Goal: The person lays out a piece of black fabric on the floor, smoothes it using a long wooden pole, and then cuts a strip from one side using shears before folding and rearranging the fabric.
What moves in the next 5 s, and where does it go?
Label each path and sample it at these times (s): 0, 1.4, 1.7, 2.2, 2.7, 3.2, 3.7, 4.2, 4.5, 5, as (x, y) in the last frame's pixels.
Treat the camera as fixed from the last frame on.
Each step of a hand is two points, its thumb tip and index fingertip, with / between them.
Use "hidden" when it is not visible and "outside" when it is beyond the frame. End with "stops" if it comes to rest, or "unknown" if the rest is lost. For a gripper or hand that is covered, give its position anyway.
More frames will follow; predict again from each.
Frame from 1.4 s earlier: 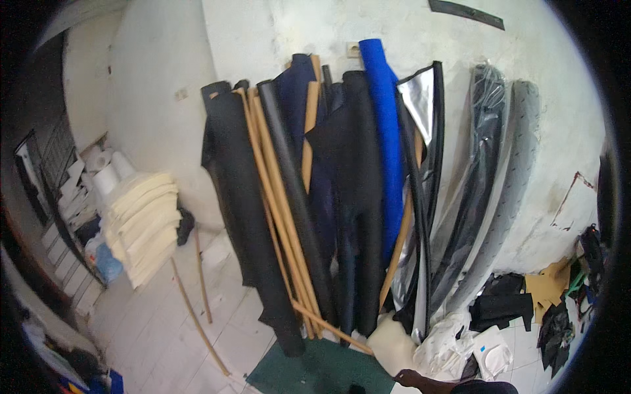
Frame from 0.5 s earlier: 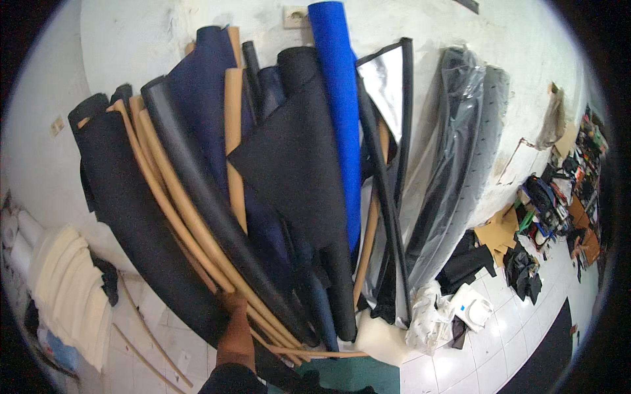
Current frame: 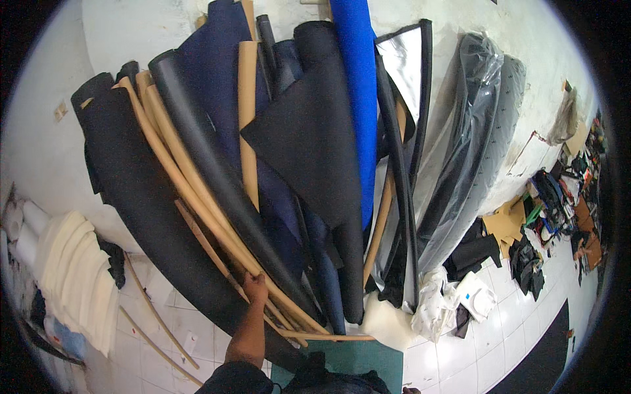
long tan pole: (202, 212) (301, 137) (467, 246) (522, 344) outside outside outside outside outside outside
left hand: (261, 272)/(253, 271) (356, 181)/(366, 167) (534, 127)/(534, 116) (520, 312)/(517, 302) (465, 365)/(459, 359) outside outside (495, 377)/(493, 373) (492, 384)/(487, 382) (509, 382)/(505, 382)
right hand: (402, 389)/(401, 390) (372, 363)/(377, 363) (402, 378)/(431, 367) outside outside outside outside outside outside outside

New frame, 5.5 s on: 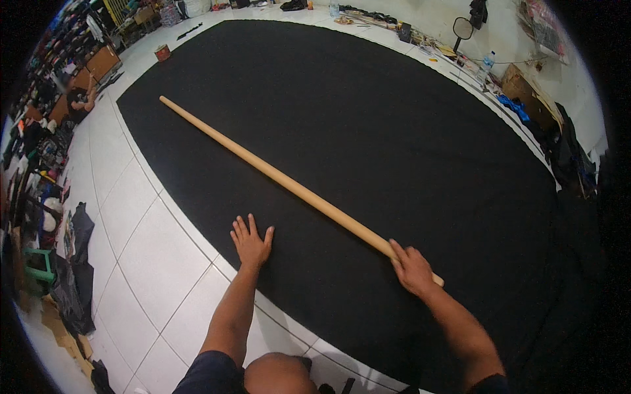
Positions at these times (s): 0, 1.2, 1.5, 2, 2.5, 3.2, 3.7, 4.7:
long tan pole: (301, 191) (305, 103) (367, 121) (407, 159) (470, 204) (477, 257) (515, 287) (480, 229)
left hand: (270, 228)/(248, 215) (274, 242)/(254, 225) (270, 242)/(251, 226) (267, 234)/(248, 219) (263, 286)/(240, 280) (259, 276)/(253, 280) (267, 283)/(262, 289) (278, 299)/(275, 301)
right hand: (394, 263)/(394, 242) (359, 172)/(361, 156) (420, 226)/(424, 209) (457, 286)/(463, 266) (476, 311)/(484, 298) (458, 380)/(470, 370) (463, 381)/(475, 375) (464, 358)/(478, 347)

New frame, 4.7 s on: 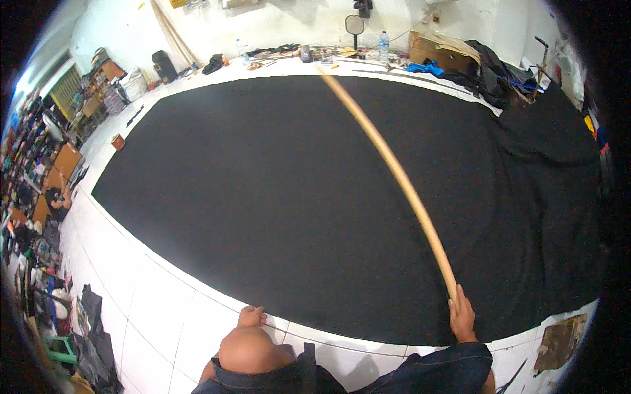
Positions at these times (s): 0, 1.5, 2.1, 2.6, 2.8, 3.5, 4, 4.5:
long tan pole: (404, 182) (236, 112) (288, 138) (410, 191) (471, 210) (192, 234) (162, 300) hidden
left hand: (259, 307)/(259, 310) (248, 231)/(229, 227) (244, 226)/(224, 224) (237, 282)/(219, 272) (243, 290)/(223, 282) (235, 307)/(235, 308) (206, 321)/(185, 321) (213, 293)/(201, 291)
right hand: (454, 302)/(464, 284) (335, 198)/(336, 185) (387, 243)/(387, 227) (449, 324)/(458, 309) (466, 327)/(478, 316) (329, 307)/(326, 292) (297, 309)/(293, 301) (386, 317)/(408, 283)

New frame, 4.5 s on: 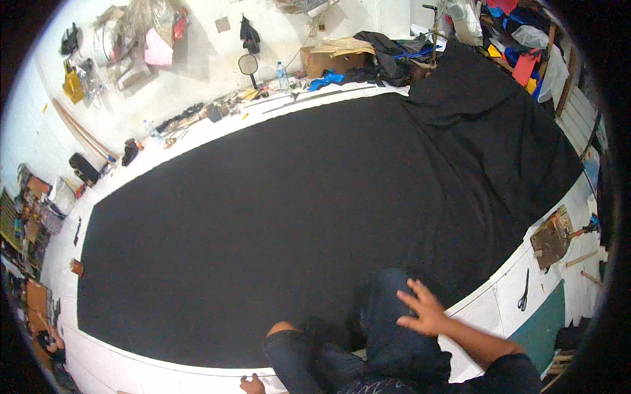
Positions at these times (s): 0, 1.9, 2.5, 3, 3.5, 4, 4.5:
large black fabric sheet: (315, 217) (315, 217) (219, 197) (216, 197) (213, 195) (363, 219) (363, 219)
left hand: (254, 371)/(243, 375) (238, 186)/(226, 188) (241, 186)/(228, 189) (241, 186)/(228, 189) (241, 186)/(229, 189) (240, 186)/(227, 189) (235, 187)/(222, 187)
right hand: (399, 324)/(400, 295) (236, 138)/(236, 137) (229, 137)/(231, 135) (224, 135)/(226, 133) (222, 138)/(223, 133) (226, 152)/(226, 143) (308, 208)/(319, 193)

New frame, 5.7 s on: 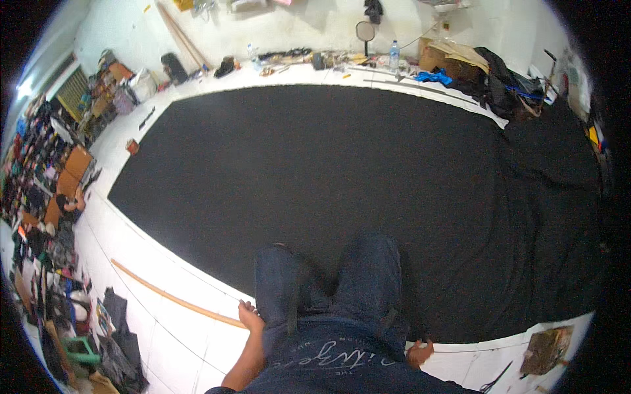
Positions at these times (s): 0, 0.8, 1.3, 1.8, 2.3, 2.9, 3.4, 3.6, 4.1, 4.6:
large black fabric sheet: (340, 187) (340, 187) (340, 187) (340, 187) (340, 187) (340, 187) (446, 241) (460, 249) stops
black tailor's shears: (496, 379) (496, 379) (496, 379) (496, 379) (496, 379) (496, 379) (496, 379) (496, 379) (491, 383) (496, 363)
left hand: (241, 300)/(246, 297) (396, 255)/(392, 246) (411, 318)/(415, 293) (400, 318)/(407, 290) (396, 317)/(383, 303) (350, 311)/(339, 316) (366, 321)/(367, 324) (367, 323)/(366, 328) (383, 327)/(372, 322) (470, 341)/(475, 336)
right hand: (423, 338)/(430, 341) (420, 383)/(422, 385) (471, 380)/(478, 378) (493, 334)/(504, 328) (485, 347)/(500, 338) (491, 338)/(506, 331) (508, 335)/(516, 333) (497, 368)/(503, 369) outside (481, 384)/(479, 382)

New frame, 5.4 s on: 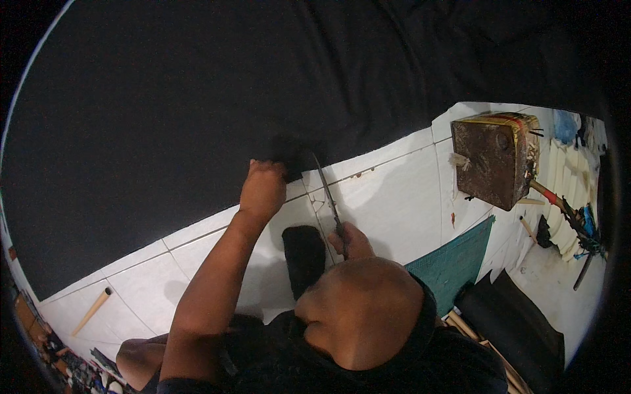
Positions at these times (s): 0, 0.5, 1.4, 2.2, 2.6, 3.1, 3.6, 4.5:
large black fabric sheet: (207, 89) (205, 93) (203, 101) (209, 97) (209, 93) (212, 96) (203, 95) (194, 90)
black tailor's shears: (332, 207) (329, 199) (362, 224) (367, 222) stops
left hand: (279, 178)/(282, 176) (284, 207)/(284, 196) (272, 181)/(273, 179) (274, 174)/(274, 172) (268, 174)/(269, 174) (267, 177)/(266, 173) (273, 181)/(272, 175) (287, 190)/(290, 178)
right hand: (321, 294)/(326, 286) (329, 230)/(336, 230) (365, 252)/(379, 237) (302, 188)/(309, 192) (286, 174)/(296, 177) (295, 176)/(298, 178) (297, 177)/(301, 179) (365, 250)/(379, 237)

